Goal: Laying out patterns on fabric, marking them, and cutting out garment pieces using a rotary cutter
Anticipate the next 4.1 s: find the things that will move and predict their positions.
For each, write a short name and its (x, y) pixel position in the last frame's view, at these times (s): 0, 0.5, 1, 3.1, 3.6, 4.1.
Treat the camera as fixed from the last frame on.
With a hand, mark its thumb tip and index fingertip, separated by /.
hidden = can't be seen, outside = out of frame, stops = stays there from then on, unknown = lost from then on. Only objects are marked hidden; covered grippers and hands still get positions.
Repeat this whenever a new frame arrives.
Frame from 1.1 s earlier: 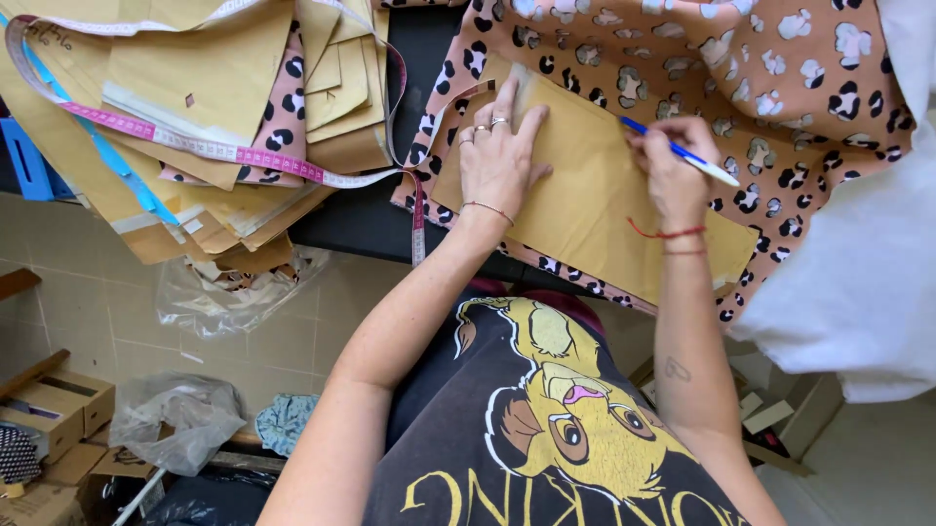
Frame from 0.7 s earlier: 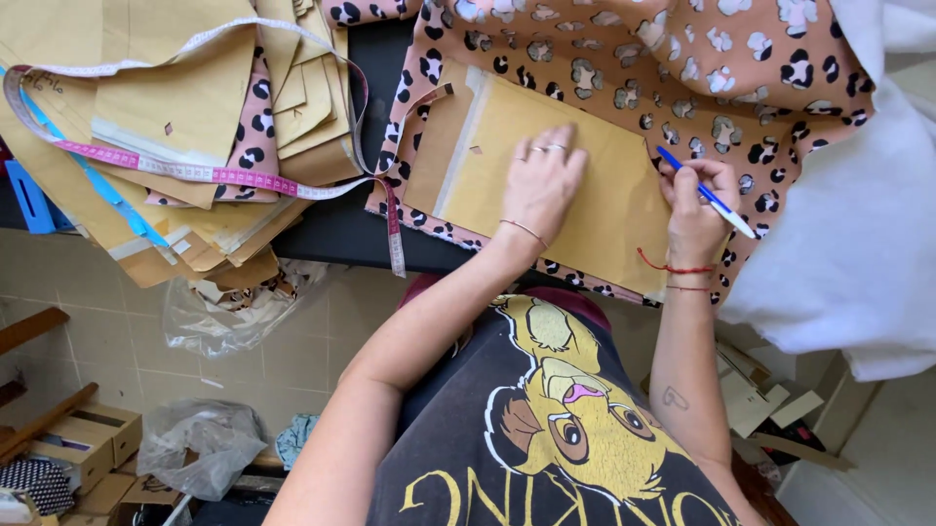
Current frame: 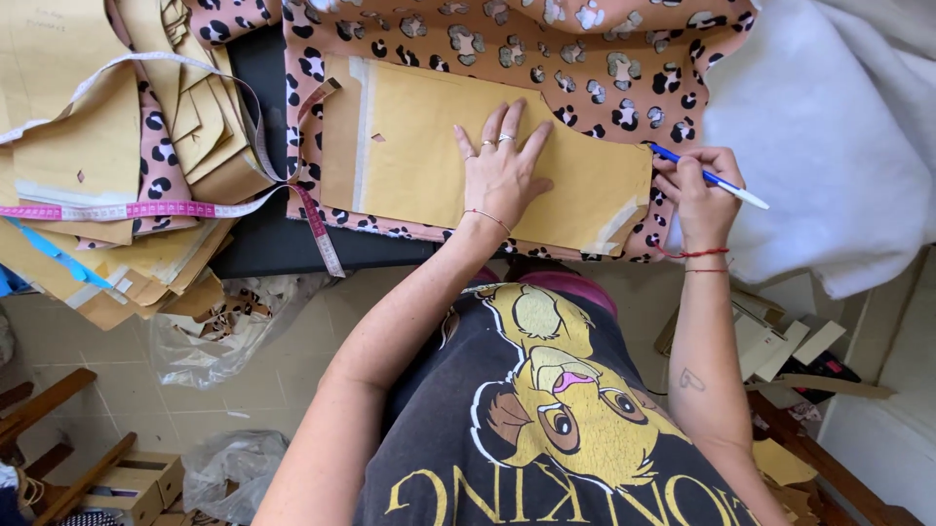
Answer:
blue and white pen: (709, 177) (683, 208) (659, 280) (715, 190) stops
white fabric: (826, 153) (826, 153) (826, 153) (826, 153) (826, 223) (830, 249)
left hand: (544, 188)/(547, 127) (636, 207)/(641, 188) (622, 246)/(659, 177) (474, 119)/(487, 92) (481, 76)/(482, 48) (500, 87)/(503, 46)
right hand: (678, 159)/(679, 154) (673, 186)/(672, 172) (655, 263)/(657, 250) (799, 160)/(799, 135) (779, 88)/(779, 92) (829, 176)/(847, 163)

